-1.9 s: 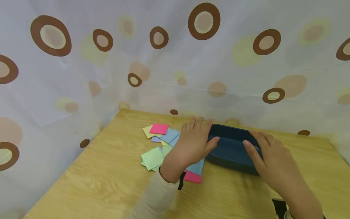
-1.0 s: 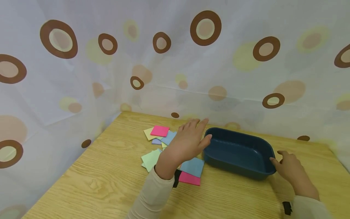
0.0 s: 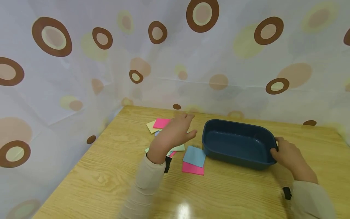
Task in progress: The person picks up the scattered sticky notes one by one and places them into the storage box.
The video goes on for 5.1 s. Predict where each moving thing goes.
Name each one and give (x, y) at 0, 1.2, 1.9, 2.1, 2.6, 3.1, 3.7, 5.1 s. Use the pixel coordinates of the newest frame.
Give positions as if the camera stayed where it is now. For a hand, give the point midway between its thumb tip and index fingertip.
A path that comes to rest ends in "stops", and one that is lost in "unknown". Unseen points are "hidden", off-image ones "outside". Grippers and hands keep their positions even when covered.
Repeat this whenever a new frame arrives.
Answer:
light blue sticky note pad: (195, 156) (187, 161) (211, 151) (228, 139) (247, 151) (252, 155) (253, 156) (249, 155)
left hand: (198, 125) (188, 159) (212, 148) (227, 139) (249, 148) (255, 154) (256, 155) (193, 149)

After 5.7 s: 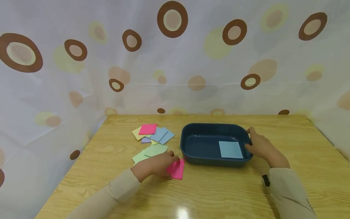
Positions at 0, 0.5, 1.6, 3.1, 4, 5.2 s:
pink sticky note pad: (175, 168) (174, 167) (183, 161) (232, 149) stops
left hand: (179, 168) (178, 166) (187, 159) (234, 149) (235, 150) (196, 124)

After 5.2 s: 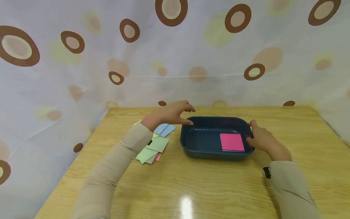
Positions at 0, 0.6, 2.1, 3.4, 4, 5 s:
pink sticky note pad: hidden (151, 122) (173, 114) (232, 141) stops
left hand: (197, 118) (158, 121) (181, 114) (235, 142) (237, 143) (188, 119)

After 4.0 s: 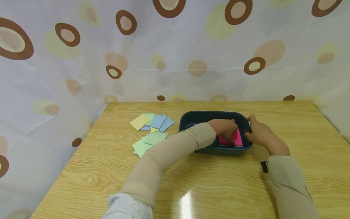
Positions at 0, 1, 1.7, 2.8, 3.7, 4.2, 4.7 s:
light green sticky note pad: (155, 138) (155, 138) (157, 138) (160, 137) (181, 118) (222, 127) (229, 135)
left hand: (235, 139) (187, 114) (161, 138) (166, 137) (184, 118) (224, 126) (232, 135)

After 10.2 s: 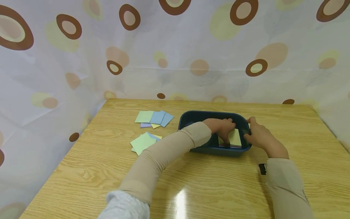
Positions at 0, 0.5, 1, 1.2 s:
left hand: (234, 135) (234, 137) (226, 126) (198, 114)

